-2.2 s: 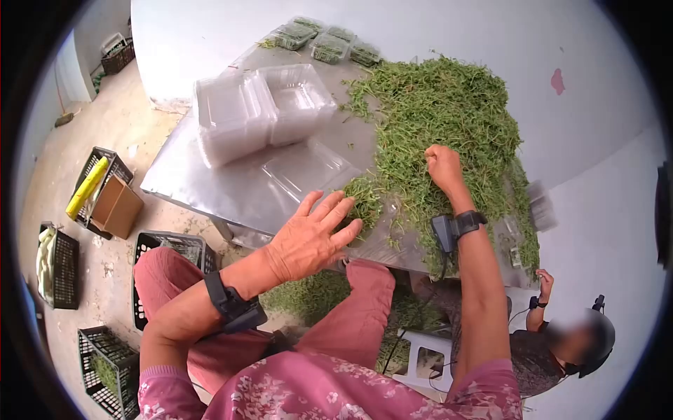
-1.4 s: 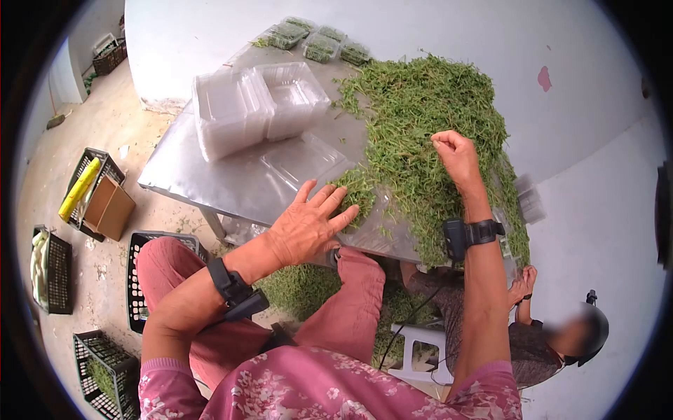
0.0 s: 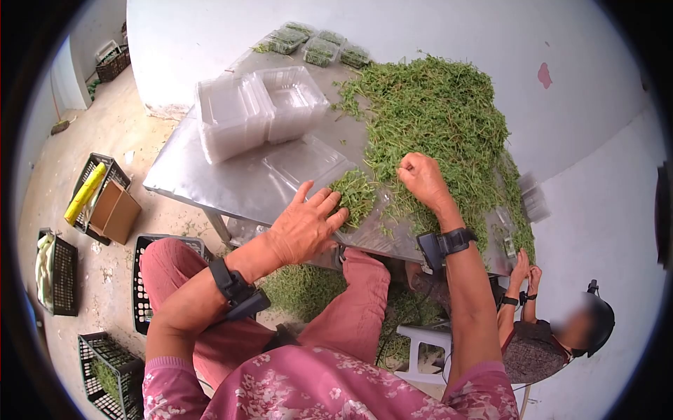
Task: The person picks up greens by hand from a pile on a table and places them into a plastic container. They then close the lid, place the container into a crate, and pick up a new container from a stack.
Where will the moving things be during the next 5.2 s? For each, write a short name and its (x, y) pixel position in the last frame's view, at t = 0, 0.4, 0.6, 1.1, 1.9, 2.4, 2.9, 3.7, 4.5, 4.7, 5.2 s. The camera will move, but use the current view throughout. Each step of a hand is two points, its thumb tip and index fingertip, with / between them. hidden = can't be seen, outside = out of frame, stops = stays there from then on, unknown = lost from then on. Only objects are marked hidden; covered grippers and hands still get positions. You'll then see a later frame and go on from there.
small bunch of green sprouts: (353, 195) (348, 198) (349, 199) (353, 196) (351, 194) (353, 193) (353, 193) (353, 193) (339, 202) (338, 199) (350, 197)
left hand: (330, 246)/(345, 210) (323, 232)/(328, 190) (328, 232)/(332, 187) (343, 254)/(347, 219) (351, 250)/(362, 208) (349, 256)/(354, 219) (346, 253)/(353, 219) (341, 252)/(354, 219) (332, 264)/(333, 251) (334, 249)/(341, 231) (337, 244)/(334, 210)
right hand: (402, 171)/(407, 170) (372, 198)/(372, 191) (374, 206)/(364, 194) (385, 191)/(378, 179) (365, 203)/(365, 204) (391, 168)/(394, 165) (381, 172)/(388, 168) (421, 142)/(424, 149) (354, 191)/(356, 187) (344, 202)/(344, 195) (380, 191)/(376, 176)

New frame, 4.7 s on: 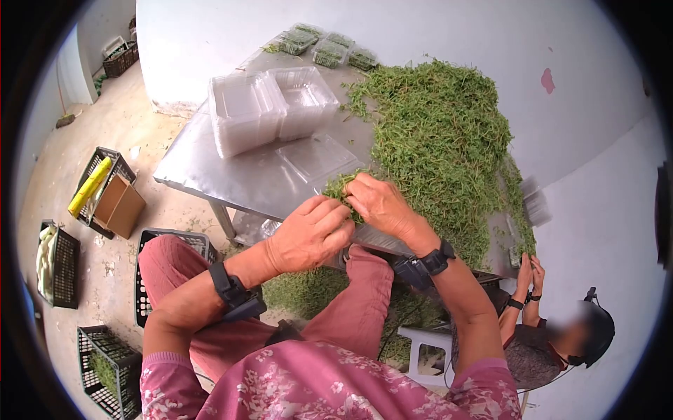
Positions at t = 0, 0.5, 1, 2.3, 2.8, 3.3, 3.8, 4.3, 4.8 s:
small bunch of green sprouts: (346, 195) (358, 194) (355, 196) (352, 193) (359, 192) stops
left hand: (342, 243)/(349, 224) (344, 239)/(342, 205) (348, 234)/(351, 195) (351, 237)/(346, 198) (353, 248)/(349, 202) (352, 248)/(348, 203) (350, 244)/(351, 204) (342, 244)/(352, 201) (339, 240)/(342, 195)
right hand: (352, 198)/(352, 191) (387, 189)/(383, 173) (364, 194)/(357, 184) (360, 196)/(352, 184) (398, 188)/(394, 175) (420, 189)/(410, 176) (423, 173)/(426, 169) (434, 153)/(435, 151) (414, 155)/(415, 147)

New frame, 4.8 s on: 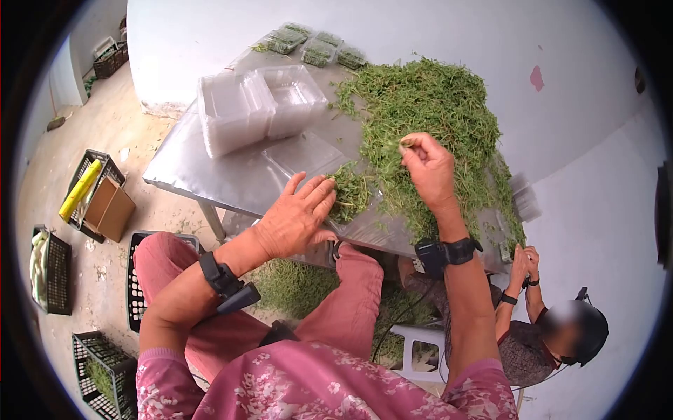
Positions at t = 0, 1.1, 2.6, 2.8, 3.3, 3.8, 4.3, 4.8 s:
left hand: (329, 237)/(332, 193) (341, 248)/(342, 212) (339, 245)/(340, 213) (338, 245)/(340, 212) (337, 245)/(341, 212) (335, 244)/(347, 221) (347, 227)/(340, 186) (347, 228)/(337, 188)
right hand: (403, 152)/(404, 144) (351, 206)/(349, 196) (397, 160)/(395, 160) (404, 153)/(401, 152) (420, 139)/(417, 137) (367, 174)/(364, 172) (364, 177)/(364, 172) (379, 213)/(379, 217)

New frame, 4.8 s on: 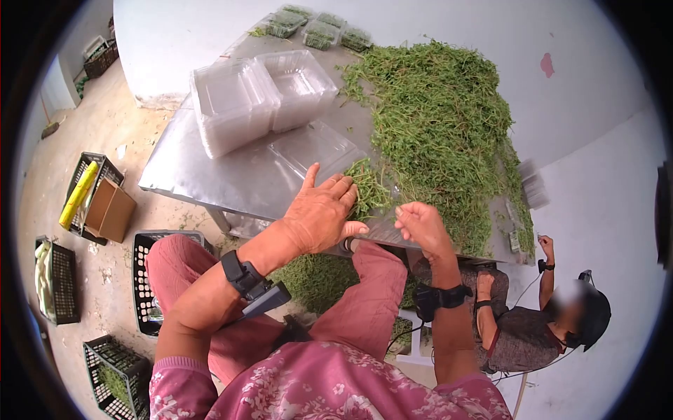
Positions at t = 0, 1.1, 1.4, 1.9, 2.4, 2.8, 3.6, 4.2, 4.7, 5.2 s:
left hand: (365, 231)/(352, 186) (362, 240)/(357, 197) (360, 239)/(359, 186) (362, 247)/(360, 197) (363, 249)/(363, 209) unknown
right hand: (396, 211)/(395, 214) (377, 197)/(379, 197) (377, 207)/(382, 196) (369, 213)/(368, 207) (394, 184)/(396, 176) (378, 158)/(377, 160) (374, 158)/(373, 159) (387, 163)/(388, 158) (363, 184)/(357, 179) (381, 166)/(382, 163)

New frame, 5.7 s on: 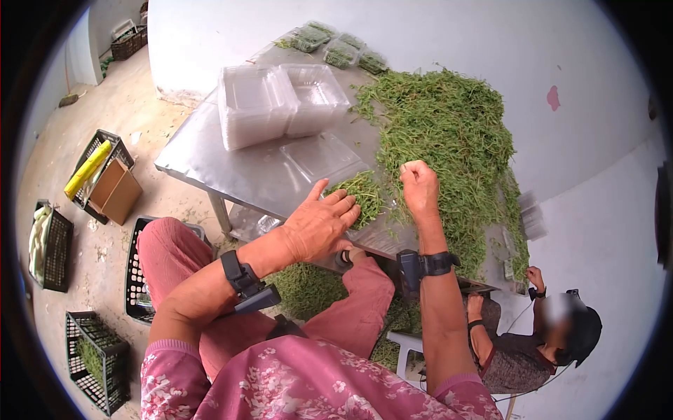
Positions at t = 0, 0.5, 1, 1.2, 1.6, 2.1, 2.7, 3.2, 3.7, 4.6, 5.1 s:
right hand: (401, 167)/(403, 172) (382, 225)/(378, 228) (401, 226)/(400, 227) (415, 205)/(419, 208) (415, 204)/(417, 207) (415, 180)/(419, 182) (425, 173)/(430, 177) (441, 179)/(442, 173) (445, 181)/(446, 174) (384, 195)/(382, 184) (379, 190)/(378, 181)

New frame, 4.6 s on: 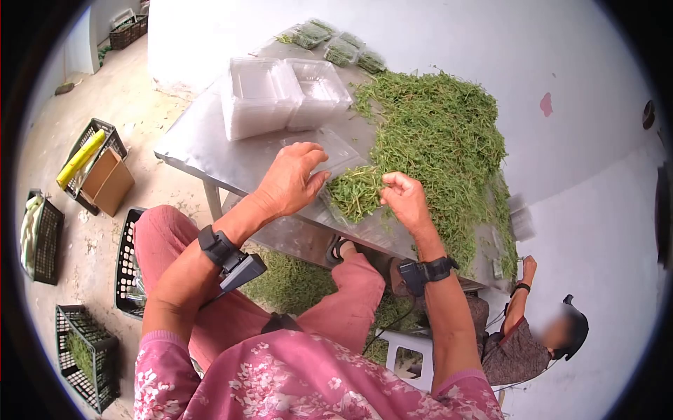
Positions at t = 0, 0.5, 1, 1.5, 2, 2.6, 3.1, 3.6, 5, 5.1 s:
left hand: (323, 176)/(323, 156) (351, 239)/(357, 210) (356, 244)/(364, 210) (358, 245)/(366, 212) (332, 184)/(334, 159) (350, 206)/(354, 185) (355, 219)/(351, 187) (355, 220)/(351, 187) (355, 218)/(359, 180) (355, 221)/(356, 188)
right hand: (381, 189)/(379, 179) (377, 185)/(376, 177) (426, 173)/(425, 172) (406, 176)/(407, 169) (390, 172)/(391, 165) (356, 181)/(352, 180) (402, 167)/(398, 160) (386, 176)/(383, 175) (380, 181)/(373, 176) (374, 188)/(365, 184)

